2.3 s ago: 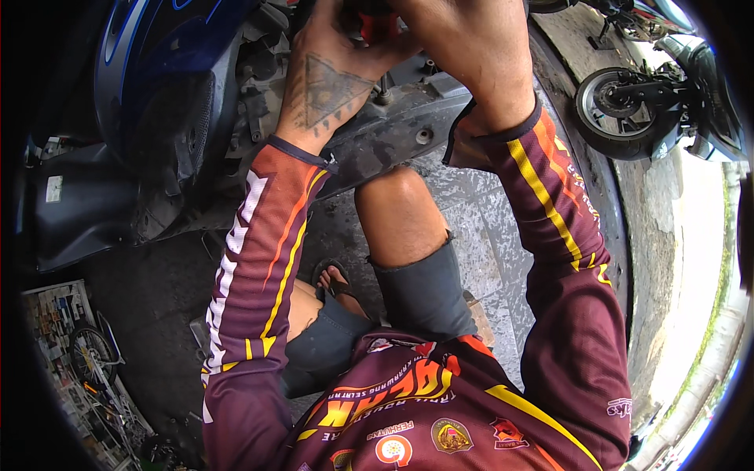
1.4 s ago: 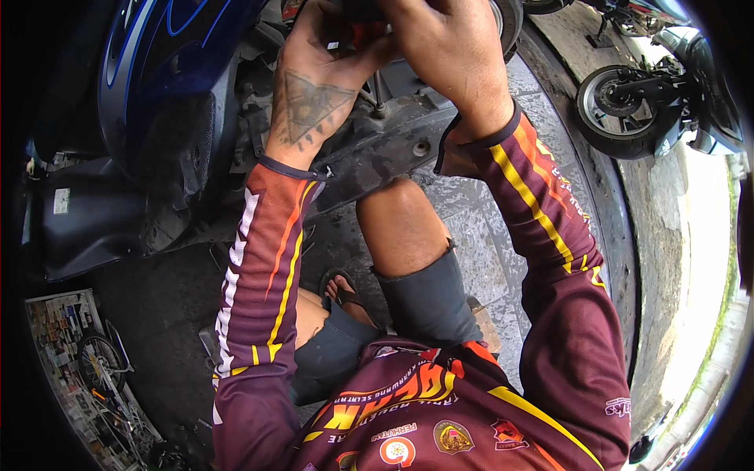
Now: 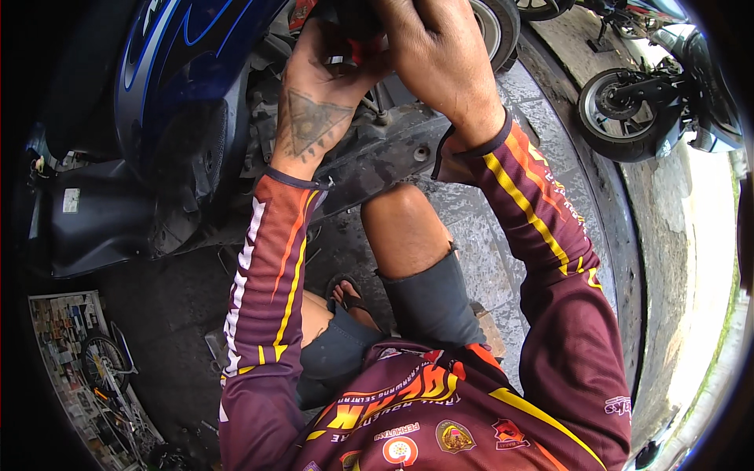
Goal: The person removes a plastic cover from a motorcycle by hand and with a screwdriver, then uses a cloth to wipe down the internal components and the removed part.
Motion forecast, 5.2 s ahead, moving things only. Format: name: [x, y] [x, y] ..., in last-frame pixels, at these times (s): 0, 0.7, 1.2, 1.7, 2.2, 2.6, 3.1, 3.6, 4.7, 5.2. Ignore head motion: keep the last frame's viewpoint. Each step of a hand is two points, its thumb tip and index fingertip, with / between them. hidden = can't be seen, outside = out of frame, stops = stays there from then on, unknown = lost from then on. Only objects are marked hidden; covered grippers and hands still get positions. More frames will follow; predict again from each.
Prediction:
red and black screwdriver: [364, 48] [363, 50] [371, 46] [374, 44] [425, 29] [534, 108] [517, 172] [506, 175] [495, 179] [488, 164]
left hand: [389, 55]/[363, 33] [389, 51]/[375, 22] [395, 58]/[368, 29] [402, 63]/[381, 28] [387, 116]/[387, 97] [381, 112]/[378, 102] [380, 114]/[373, 101] [377, 106]/[363, 102] [382, 106]/[372, 97] [376, 107]/[372, 97]
right hand: outside outside outside outside outside [551, 57]/[548, 28] [528, 128]/[526, 105] [510, 133]/[509, 111] [498, 137]/[498, 116] unknown

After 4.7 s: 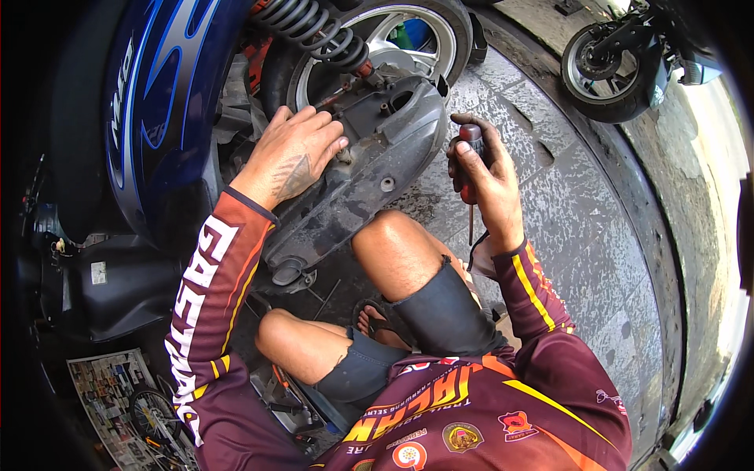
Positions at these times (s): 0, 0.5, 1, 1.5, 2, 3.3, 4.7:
red and black screwdriver: [469, 186] [457, 174] [444, 161] [383, 120] [349, 104] [357, 71] [485, 167]
left hand: [343, 144]/[333, 138] [338, 146]/[333, 137] [339, 155]/[339, 141] [335, 146]/[334, 133] [324, 111]/[323, 102] [338, 88]/[335, 66] [353, 88]/[351, 77]

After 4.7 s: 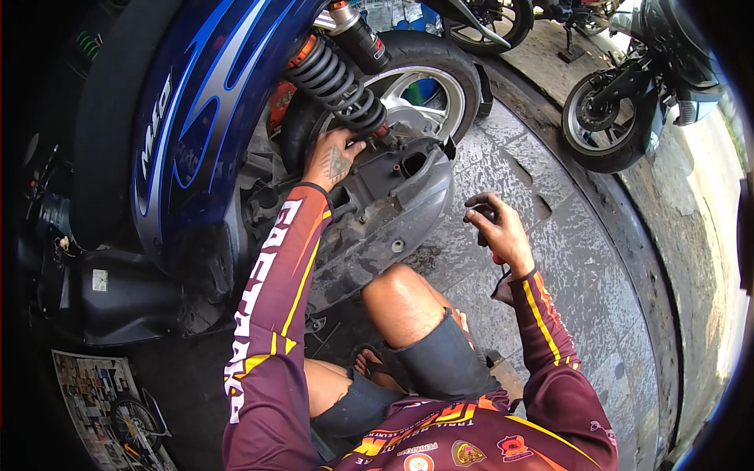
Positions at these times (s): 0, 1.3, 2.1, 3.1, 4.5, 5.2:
red and black screwdriver: [485, 226] hidden hidden hidden hidden [475, 252]
long black plastic cover: [371, 245] [350, 259] [454, 232] [574, 168] stops
left hand: [367, 144]/[365, 132] [330, 321]/[297, 260] [378, 282]/[398, 221] [353, 339]/[339, 321] [317, 399]/[317, 380] [411, 269]/[404, 254]
right hand: [469, 214]/[471, 205] [439, 245]/[397, 209] [539, 239]/[515, 178] [587, 207]/[601, 196] [499, 248]/[485, 227] [482, 248]/[486, 245]

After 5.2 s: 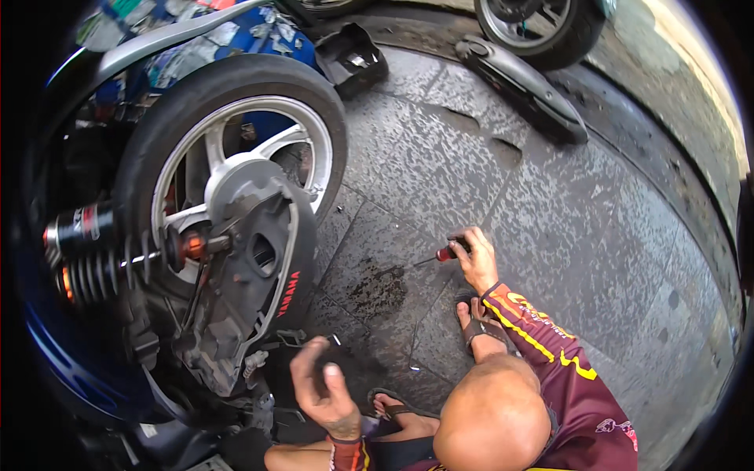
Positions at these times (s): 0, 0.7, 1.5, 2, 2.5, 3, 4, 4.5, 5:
red and black screwdriver: [447, 253] [460, 258] [461, 257] [597, 222] [658, 388] [453, 323] [595, 271] hidden hidden
left hand: [331, 364]/[318, 345] [296, 242]/[273, 244] [272, 287]/[250, 265] [287, 333]/[305, 305] [280, 273]/[320, 252] [282, 290]/[316, 261] [265, 334]/[279, 311] [295, 431]/[331, 430] outside
right hand: [453, 244]/[457, 237] [469, 277]/[469, 254] [471, 274]/[472, 252] [618, 233]/[601, 208] [660, 410]/[643, 338] [462, 335]/[461, 313] [556, 342]/[554, 311] [544, 334]/[545, 325] [520, 328]/[512, 313]

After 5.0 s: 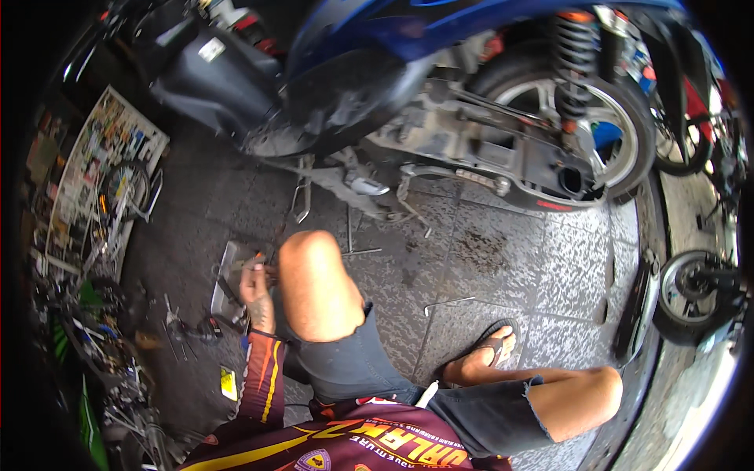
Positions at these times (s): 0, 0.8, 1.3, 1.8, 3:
dark plastic tray: hidden [287, 315] [304, 311] [289, 300] [289, 300]
T-handle socket wrench: [350, 233] [350, 233] [359, 220] [357, 217] [331, 217]
left hand: [260, 264]/[265, 259] [285, 350]/[273, 348] [291, 368]/[285, 365] [329, 364]/[306, 358] [251, 327]/[261, 320]
right hand: [562, 365]/[562, 356] [421, 290]/[415, 280] [386, 271]/[379, 256] [401, 276]/[400, 261] [341, 221]/[333, 203]

